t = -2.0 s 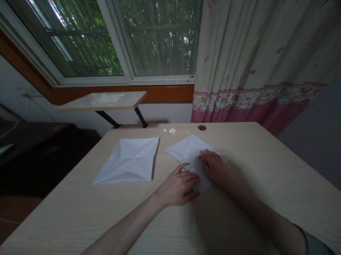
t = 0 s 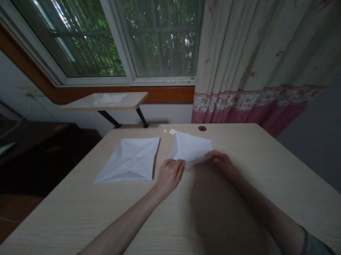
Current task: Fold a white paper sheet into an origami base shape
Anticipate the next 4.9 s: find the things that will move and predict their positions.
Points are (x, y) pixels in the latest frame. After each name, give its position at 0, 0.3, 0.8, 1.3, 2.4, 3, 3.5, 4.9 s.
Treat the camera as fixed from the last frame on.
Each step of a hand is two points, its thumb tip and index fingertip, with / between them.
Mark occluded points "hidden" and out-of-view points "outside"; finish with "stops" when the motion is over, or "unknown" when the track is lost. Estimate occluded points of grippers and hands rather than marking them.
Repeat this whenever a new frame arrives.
white origami paper: (191, 149) (191, 149) (193, 150) (193, 150) (192, 150) (188, 151) (187, 154) (186, 154)
left hand: (183, 164)/(185, 165) (183, 163)/(185, 164) (184, 163)/(183, 164) (184, 164)/(183, 167) (187, 168)/(185, 159) (193, 173)/(188, 166) (195, 176)/(190, 172) (192, 175)/(193, 167)
right hand: (212, 158)/(205, 158) (207, 153)/(209, 158) (208, 150)/(212, 157) (212, 151)/(210, 151) (198, 167)/(192, 163) (200, 163)/(192, 157) (200, 160)/(205, 144) (202, 159)/(203, 161)

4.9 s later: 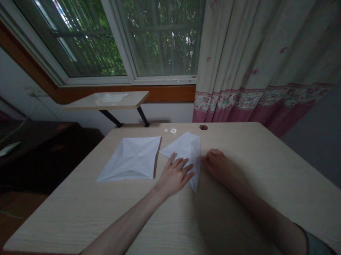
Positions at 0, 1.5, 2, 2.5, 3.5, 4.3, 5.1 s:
right hand: (203, 158)/(204, 160) (204, 161)/(207, 166) (203, 164)/(205, 169) (202, 169)/(204, 173) (203, 180)/(208, 188) (204, 187)/(210, 191) unknown

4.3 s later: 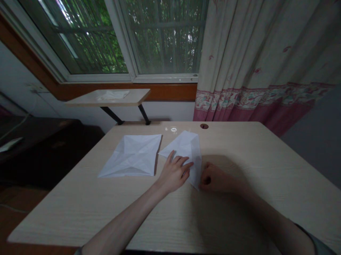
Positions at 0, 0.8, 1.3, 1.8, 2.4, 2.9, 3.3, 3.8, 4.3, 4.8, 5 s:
left hand: (188, 171)/(194, 164) (188, 170)/(194, 164) (187, 171)/(194, 165) (188, 171)/(194, 165) (190, 171)/(195, 168) (197, 183)/(197, 174) (198, 189)/(199, 175) (188, 167)/(190, 165) (182, 159)/(180, 149) (182, 160)/(181, 150) (179, 155)/(179, 148)

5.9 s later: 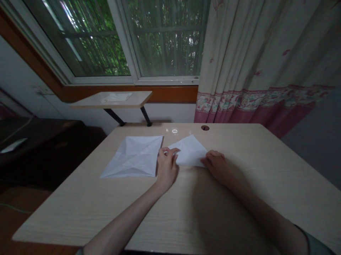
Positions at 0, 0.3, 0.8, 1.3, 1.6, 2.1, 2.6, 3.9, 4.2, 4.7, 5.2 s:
white origami paper: (189, 152) (189, 153) (189, 150) (190, 150) (191, 150) (195, 151) (199, 155) stops
left hand: (175, 156)/(179, 150) (175, 158)/(182, 153) (190, 171)/(199, 165) (189, 170)/(195, 163) (188, 168)/(193, 161) (187, 167)/(193, 161) (186, 169)/(192, 164) (183, 164)/(185, 164) (182, 163)/(182, 163) (183, 164)/(182, 164) (185, 167)/(184, 165)
right hand: (204, 159)/(205, 163) (202, 160)/(203, 162) (203, 162)/(198, 155) (206, 162)/(200, 158) (205, 164)/(199, 158) (203, 166)/(198, 160) (202, 168)/(197, 164) (204, 169)/(194, 167) stops

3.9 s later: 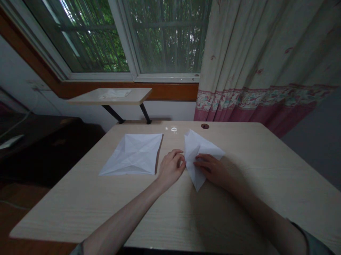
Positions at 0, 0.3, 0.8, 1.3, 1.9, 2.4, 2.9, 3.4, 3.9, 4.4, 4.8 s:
left hand: (183, 162)/(184, 162) (182, 161)/(181, 161) (183, 162)/(182, 162) (184, 165)/(183, 163) (188, 172)/(183, 170) (192, 181)/(183, 177) (194, 191)/(184, 183) (194, 194)/(183, 183) (195, 191)/(184, 182) (191, 166)/(191, 168) (194, 174)/(195, 169)
right hand: (203, 167)/(194, 165) (202, 167)/(193, 164) (202, 167)/(192, 164) (202, 167)/(193, 164) (202, 167)/(192, 164) (201, 166)/(193, 164) (202, 166)/(193, 163) (201, 166)/(192, 164) (201, 166)/(192, 163) (201, 164)/(193, 162) (205, 161)/(198, 158)

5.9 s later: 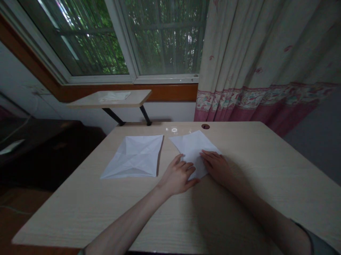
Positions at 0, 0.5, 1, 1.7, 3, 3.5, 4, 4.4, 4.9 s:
left hand: (200, 181)/(196, 172) (196, 177)/(192, 167) (185, 166)/(188, 164) (178, 161)/(182, 159) (190, 169)/(193, 163) (191, 173)/(197, 170) (190, 171)/(193, 163) (190, 169)/(194, 165) (194, 174)/(197, 164)
right hand: (206, 161)/(199, 155) (209, 162)/(200, 158) (204, 161)/(201, 156) (209, 153)/(212, 153) (206, 157)/(208, 149) (204, 158)/(206, 150) (205, 161)/(201, 158) (205, 162)/(199, 161) (207, 161)/(200, 161)

